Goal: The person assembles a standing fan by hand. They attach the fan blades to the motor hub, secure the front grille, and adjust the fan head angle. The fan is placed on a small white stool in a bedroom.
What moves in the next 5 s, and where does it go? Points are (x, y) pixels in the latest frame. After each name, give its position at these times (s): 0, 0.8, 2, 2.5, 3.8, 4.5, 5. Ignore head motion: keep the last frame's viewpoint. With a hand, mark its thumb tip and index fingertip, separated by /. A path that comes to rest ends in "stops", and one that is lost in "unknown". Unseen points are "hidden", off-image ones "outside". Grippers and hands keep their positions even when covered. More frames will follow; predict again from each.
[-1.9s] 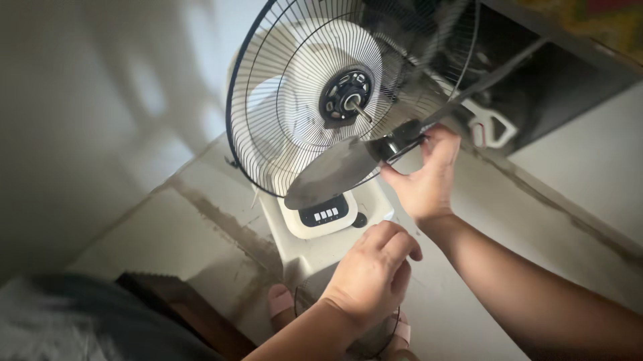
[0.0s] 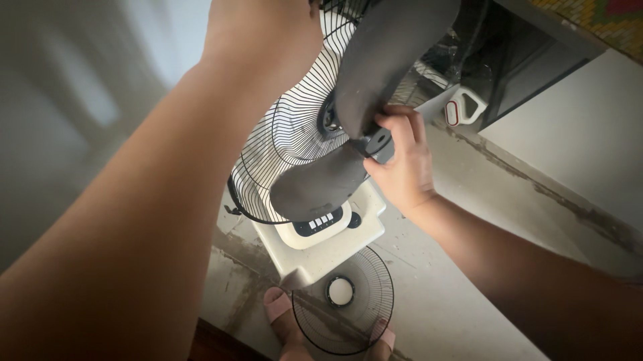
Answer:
dark three-blade fan propeller: (370, 143) (362, 122) (348, 91) (350, 157) (360, 171) stops
black blade locking cap: (354, 220) (354, 220) (377, 231) (378, 174) (369, 188) (373, 191) (377, 192)
white fan body with rear grille: (337, 118) (346, 102) (350, 135) (350, 135) (344, 154) stops
left hand: (306, 3)/(301, 12) (323, 4)/(316, 10) (368, 233)/(360, 206) (376, 184)/(369, 173) (375, 89)/outside (374, 92)/(365, 1) (377, 94)/(367, 4)
right hand: (367, 159)/(379, 122) (351, 150)/(385, 111) (370, 230)/(382, 230) (384, 169)/(373, 171) (354, 192)/(373, 176) (356, 194)/(376, 179) (360, 197)/(379, 181)

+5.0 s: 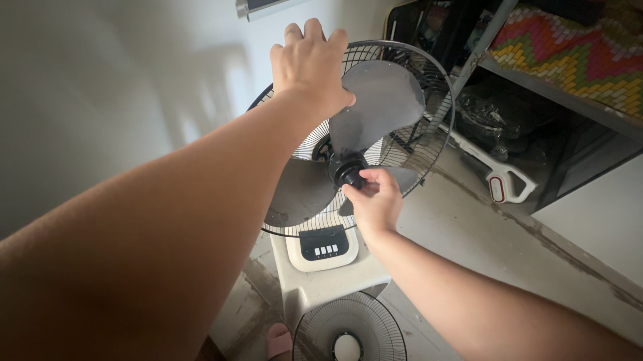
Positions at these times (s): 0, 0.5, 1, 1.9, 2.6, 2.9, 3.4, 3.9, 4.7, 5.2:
left hand: (347, 101)/(337, 48) (347, 101)/(337, 45) (342, 141)/(317, 119) (334, 137)/(325, 136) (333, 138)/(325, 138) (333, 136)/(325, 138) (331, 136)/(325, 138) stops
right hand: (345, 188)/(362, 177) (346, 185)/(361, 178) (356, 166)/(354, 175) (359, 179)/(346, 181) (367, 172)/(356, 175) (360, 170)/(348, 174) (339, 183)/(354, 170) (361, 174)/(351, 178) (369, 171)/(341, 187) (359, 174)/(356, 189)

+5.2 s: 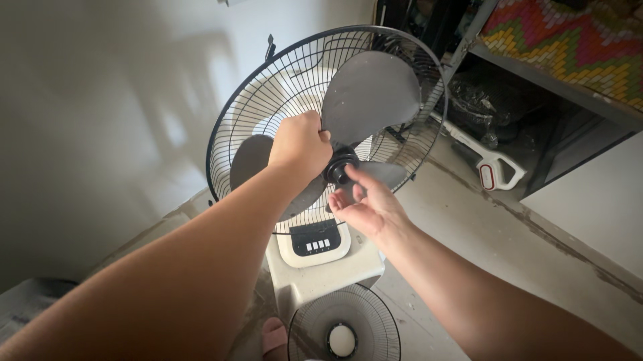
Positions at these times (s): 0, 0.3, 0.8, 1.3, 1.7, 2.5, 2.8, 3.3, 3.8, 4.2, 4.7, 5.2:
dark three-blade fan propeller: (340, 161) (340, 163) (340, 160) (337, 158) (338, 162) (347, 154) (342, 165) (342, 170) (339, 173) (343, 165) (343, 159) (382, 195)
black blade locking cap: (342, 172) (343, 174) (344, 172) (341, 168) (341, 172) (352, 166) (354, 181) (345, 181) (338, 189) (365, 184) stops
left hand: (323, 133)/(315, 137) (324, 136)/(318, 139) (327, 136)/(319, 139) (324, 138)/(316, 141) (322, 138)/(314, 141) (318, 132)/(310, 134) (315, 142)/(310, 141) (323, 145)/(311, 144) (330, 142)/(321, 139) (338, 224)/(318, 209) outside/(387, 343) outside
right hand: (356, 171)/(353, 186) (349, 173)/(335, 172) (354, 169)/(341, 174) (352, 170)/(332, 177) (359, 171)/(335, 178) (352, 153)/(340, 165) (345, 164)/(326, 189) (331, 174)/(330, 181) (319, 180)/(324, 184) (371, 205)/(367, 188) (395, 161)/(398, 100) outside/(418, 348)

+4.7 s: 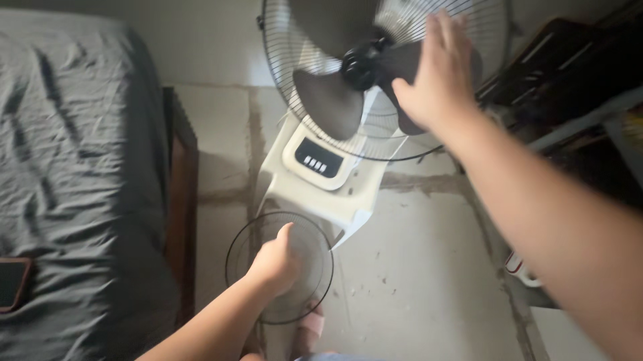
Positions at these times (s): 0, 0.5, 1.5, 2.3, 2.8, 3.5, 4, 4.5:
dark three-blade fan propeller: (366, 65) (388, 78) stops
front wire grille with white badge: (279, 268) (279, 268) (279, 268) (306, 277) (293, 285) (283, 278) (264, 222) (332, 268)
left hand: (305, 267)/(292, 232) (264, 284)/(261, 289) (263, 284)/(239, 307) (258, 278)/(247, 279) (261, 264)/(247, 265) (194, 257)/(166, 241) (46, 195)/(55, 211) (189, 163)/(181, 152)
right hand: (396, 82)/(426, 22) (292, 290)/(311, 278) (326, 248)/(311, 262) (353, 272)/(372, 266) (361, 307)/(358, 309) (371, 356)/(375, 345) (355, 281)/(385, 252) (335, 317)/(383, 240)

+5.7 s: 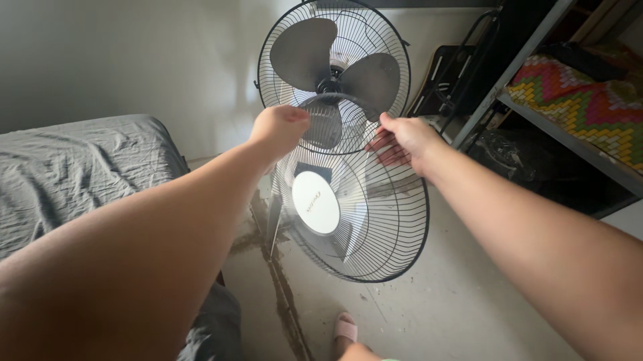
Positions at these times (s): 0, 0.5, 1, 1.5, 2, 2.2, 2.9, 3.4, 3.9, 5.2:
front wire grille with white badge: (321, 202) (344, 176) (359, 119) (339, 124) (339, 92) (338, 83) (337, 82) (333, 77) stops
left hand: (304, 125)/(305, 119) (367, 106)/(348, 46) (316, 84)/(285, 81) (295, 78)/(277, 78) (281, 42)/(264, 50) (283, 43)/(264, 47) (278, 50)/(261, 51) (277, 48)/(262, 50) (278, 49)/(266, 50) (297, 66)/(257, 54)
right hand: (384, 116)/(379, 136) (367, 67)/(374, 88) outside (391, 15)/(397, 12) (381, 0)/outside outside outside outside outside outside

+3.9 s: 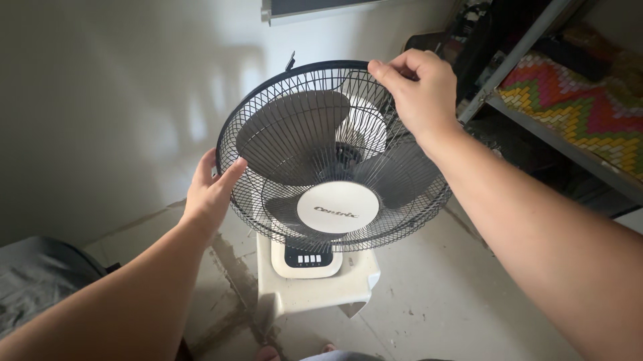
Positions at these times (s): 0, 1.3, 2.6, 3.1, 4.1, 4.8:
left hand: (242, 161)/(218, 147) (279, 182)/(204, 156) (371, 135)/(353, 54) (363, 134)/(357, 60) (371, 125)/(372, 55) (359, 126)/(364, 53)
right hand: (371, 66)/(385, 79) (358, 67)/(381, 74) (361, 62)/(380, 68) (419, 77)/(418, 58) (412, 179)/(462, 123) (342, 146)/(383, 58)

